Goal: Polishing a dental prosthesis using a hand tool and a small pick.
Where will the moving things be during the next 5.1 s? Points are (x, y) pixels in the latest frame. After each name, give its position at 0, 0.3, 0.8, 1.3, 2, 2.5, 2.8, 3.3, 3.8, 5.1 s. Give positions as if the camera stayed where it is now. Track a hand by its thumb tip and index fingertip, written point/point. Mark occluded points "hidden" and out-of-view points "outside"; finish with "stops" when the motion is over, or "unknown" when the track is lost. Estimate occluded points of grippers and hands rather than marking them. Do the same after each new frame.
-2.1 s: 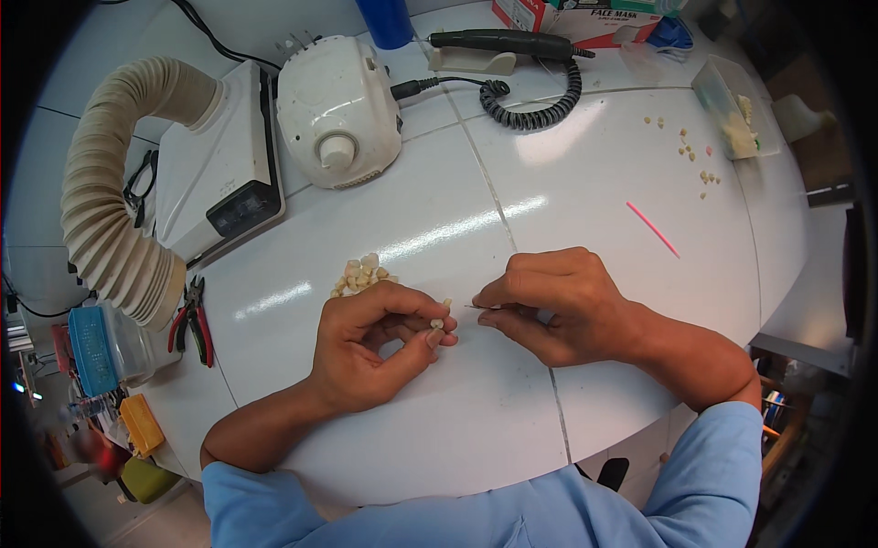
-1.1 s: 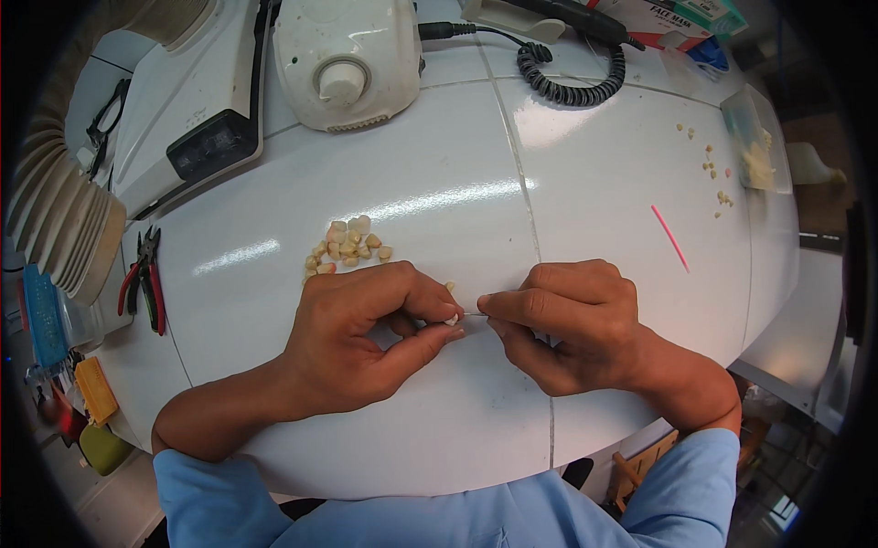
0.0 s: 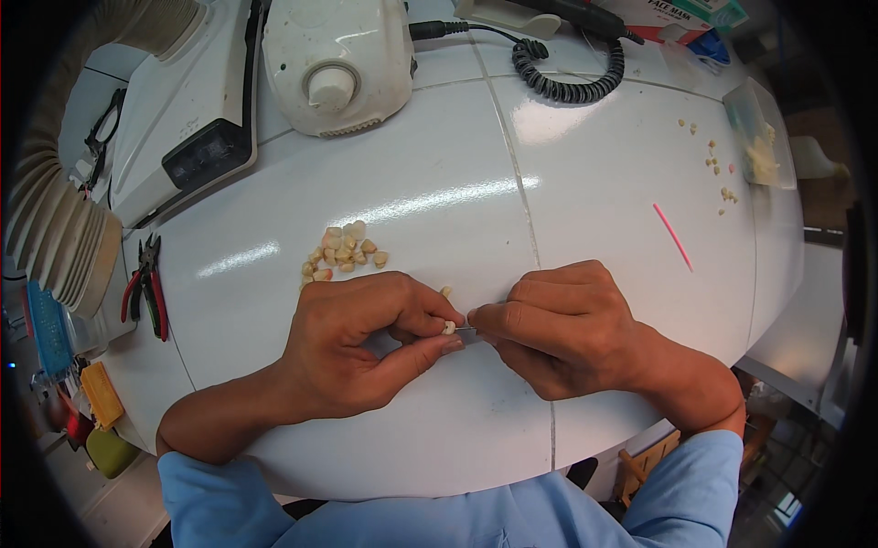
small ivory dental crown: (449, 327) (452, 330) (455, 334) (458, 338) (470, 343) (472, 342) (474, 340) (472, 346) (475, 347) (482, 334)
small thin metal pick: (468, 329) (467, 330) (470, 330) (477, 330) (486, 337) (492, 341) (493, 341) (493, 344) hidden hidden
left hand: (444, 346)/(419, 345) (441, 348)/(414, 348) (441, 347)/(448, 329) (444, 347)/(457, 330) (454, 351)/(463, 340) (458, 349)/(464, 341) (458, 350)/(464, 338) (460, 352)/(462, 341) (463, 351)/(466, 342) (466, 344)/(470, 333)
right hand: (505, 330)/(485, 322) (498, 334)/(492, 330) (496, 332)/(496, 328) (504, 330)/(496, 323) (503, 333)/(501, 331) (508, 335)/(499, 328) (510, 337)/(498, 332) (517, 339)/(494, 330) (516, 337)/(491, 329) (517, 329)/(501, 323)

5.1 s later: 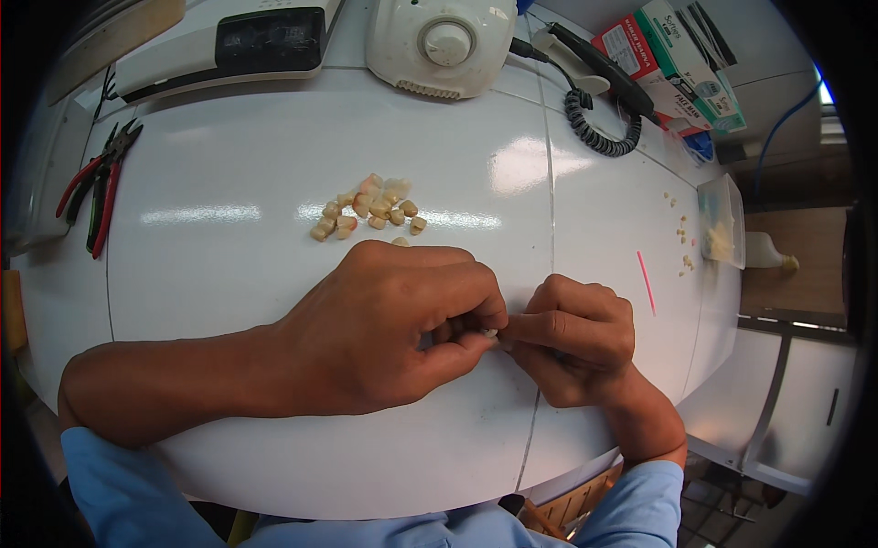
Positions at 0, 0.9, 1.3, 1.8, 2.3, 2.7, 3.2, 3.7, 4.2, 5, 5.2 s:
small ivory dental crown: (491, 333) (491, 338) (491, 336) (491, 339) (492, 341) (491, 343) (489, 345) (487, 343) (490, 332) (484, 310) (475, 305)
small thin metal pick: hidden hidden hidden hidden hidden hidden hidden hidden (501, 331) (495, 314) (492, 313)
left hand: (468, 343)/(480, 330) (464, 344)/(480, 335) (465, 344)/(477, 330) (466, 346)/(479, 333) (468, 348)/(485, 335) (468, 352)/(483, 339) (465, 357)/(482, 342) (462, 351)/(478, 338) (465, 339)/(481, 325) (464, 322)/(478, 306) (460, 315)/(470, 298)
right hand: (508, 340)/(505, 326) (511, 339)/(505, 327) (507, 348)/(503, 333) (504, 344)/(511, 334) (505, 343)/(511, 336) (505, 344)/(511, 338) (507, 346)/(508, 340) (504, 349)/(508, 341) (513, 341)/(517, 336) (509, 322)/(508, 312) (506, 320)/(507, 313)

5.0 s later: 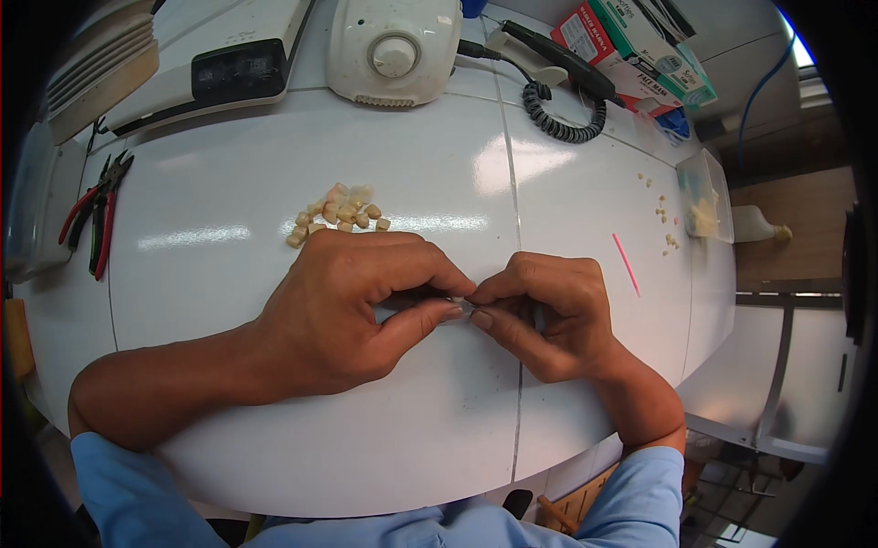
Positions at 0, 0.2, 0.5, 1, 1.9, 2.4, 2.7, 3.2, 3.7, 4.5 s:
small ivory dental crown: (457, 301) (448, 297) (443, 289) (438, 294) (456, 307) (458, 309) (459, 310) (460, 314) stops
left hand: (438, 314)/(451, 298) (435, 308)/(443, 291) (430, 309)/(424, 298) (430, 309)/(435, 289) (442, 321)/(448, 301) unknown

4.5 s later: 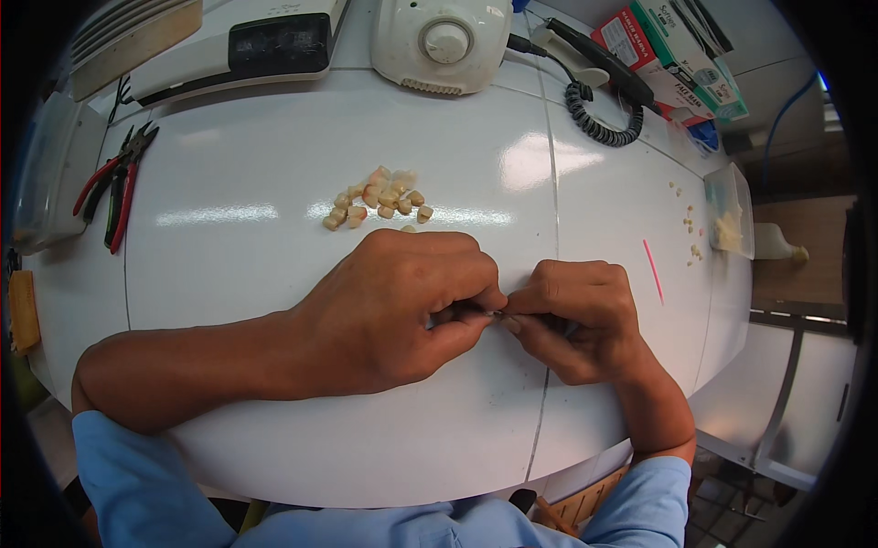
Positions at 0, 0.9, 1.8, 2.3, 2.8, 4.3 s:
right hand: (518, 321)/(510, 312) (518, 314)/(524, 314) (518, 318)/(528, 323) (521, 321)/(521, 320) (516, 326)/(524, 323) (519, 309)/(515, 299)

